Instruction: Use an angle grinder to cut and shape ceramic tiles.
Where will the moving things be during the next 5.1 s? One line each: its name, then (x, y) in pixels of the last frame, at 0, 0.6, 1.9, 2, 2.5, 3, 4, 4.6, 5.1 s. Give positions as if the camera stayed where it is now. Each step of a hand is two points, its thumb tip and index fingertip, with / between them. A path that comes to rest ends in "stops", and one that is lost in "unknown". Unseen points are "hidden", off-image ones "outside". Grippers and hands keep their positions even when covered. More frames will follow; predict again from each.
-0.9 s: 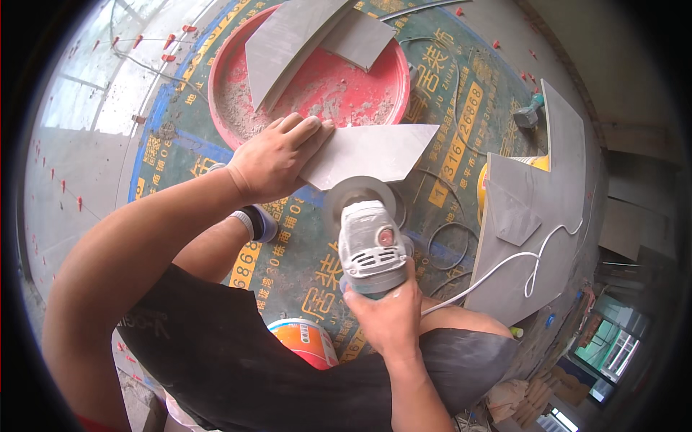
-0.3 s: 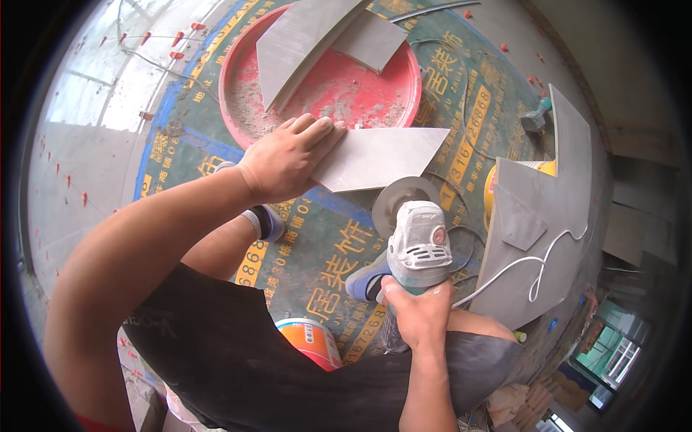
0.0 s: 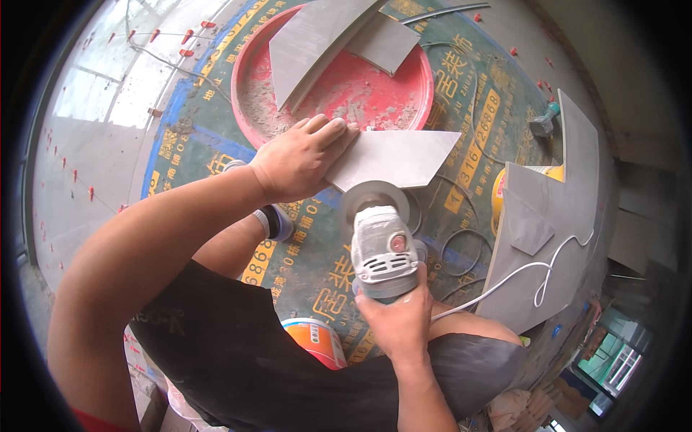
white angle grinder: (384, 251) (430, 243) (419, 245) (431, 244) (406, 247) (379, 251) (379, 239) (428, 231) (380, 240)
right hand: (358, 291)/(393, 265) (394, 281)/(417, 255) (387, 284)/(417, 259) (395, 283)/(420, 257) (376, 288)/(405, 263) (355, 291)/(390, 265) (355, 280)/(390, 250) (389, 267)/(404, 252) (350, 281)/(391, 248)

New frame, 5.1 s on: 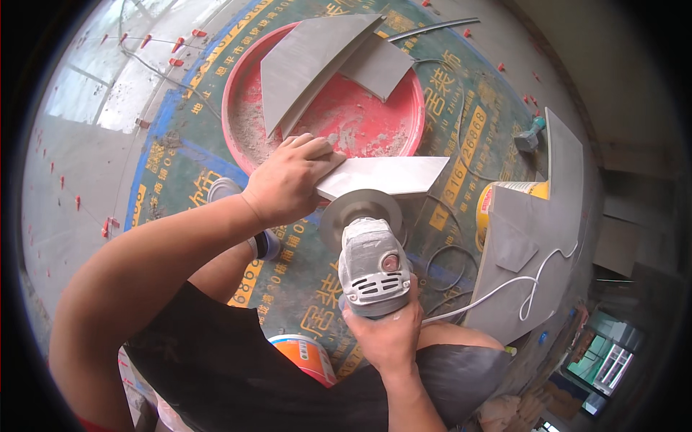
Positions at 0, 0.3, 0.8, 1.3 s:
white angle grinder: (372, 266) (396, 259) (414, 258) (372, 265)
right hand: (343, 305)/(383, 274) (360, 302)/(392, 274) (376, 295)/(397, 270) (346, 303)/(383, 272)

